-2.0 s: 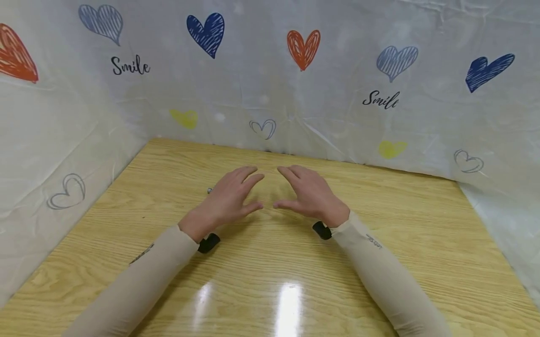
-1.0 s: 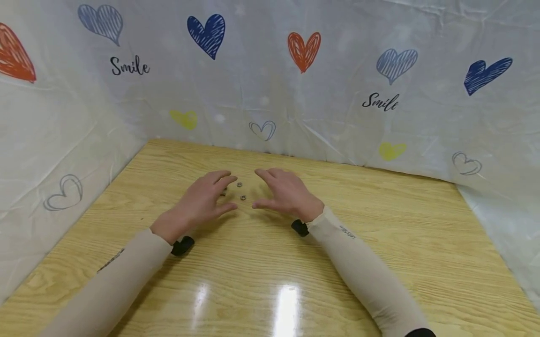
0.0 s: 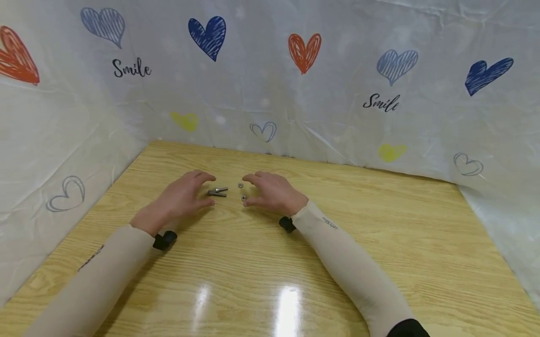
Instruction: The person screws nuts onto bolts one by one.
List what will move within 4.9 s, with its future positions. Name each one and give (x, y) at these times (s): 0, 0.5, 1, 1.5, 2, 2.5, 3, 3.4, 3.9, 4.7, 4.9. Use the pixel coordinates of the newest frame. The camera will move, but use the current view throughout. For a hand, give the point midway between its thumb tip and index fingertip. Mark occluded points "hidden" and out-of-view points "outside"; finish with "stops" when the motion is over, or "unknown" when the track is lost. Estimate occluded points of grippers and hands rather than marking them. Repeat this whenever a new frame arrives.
long silver bolt: (218, 195) (218, 195) (218, 195) (217, 194) (216, 196) (217, 194) (221, 192) (227, 190) (240, 188) (268, 189) (273, 189)
silver hex nut: (244, 198) (244, 198) (244, 198) (243, 198) (244, 197) (244, 197) (245, 196) (247, 194) (260, 189) (288, 188) (291, 189)
left hand: (201, 190) (197, 191) (199, 194) (199, 195) (198, 197) (199, 195) (203, 193) (209, 190) (221, 189) (246, 189) (251, 189)
right hand: (229, 191) (226, 195) (227, 199) (227, 200) (231, 202) (233, 200) (232, 198) (231, 193) (243, 189) (269, 189) (273, 189)

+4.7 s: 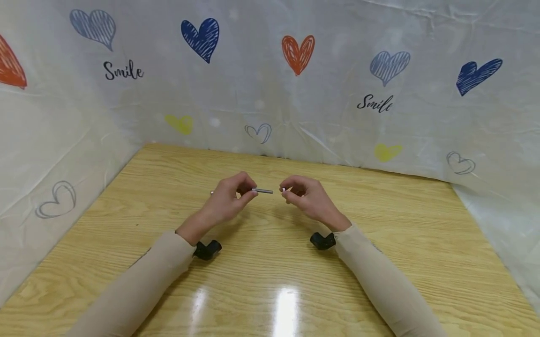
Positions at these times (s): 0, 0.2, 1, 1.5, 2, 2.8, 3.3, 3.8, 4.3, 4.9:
long silver bolt: (263, 191) (268, 191) (279, 190) (282, 189) stops
silver hex nut: (284, 190) (287, 191) (296, 191) stops
left hand: (242, 191) (247, 191) (257, 191) stops
right hand: (265, 191) (269, 190) (277, 190) (277, 189) (275, 191) (275, 189) (273, 194) stops

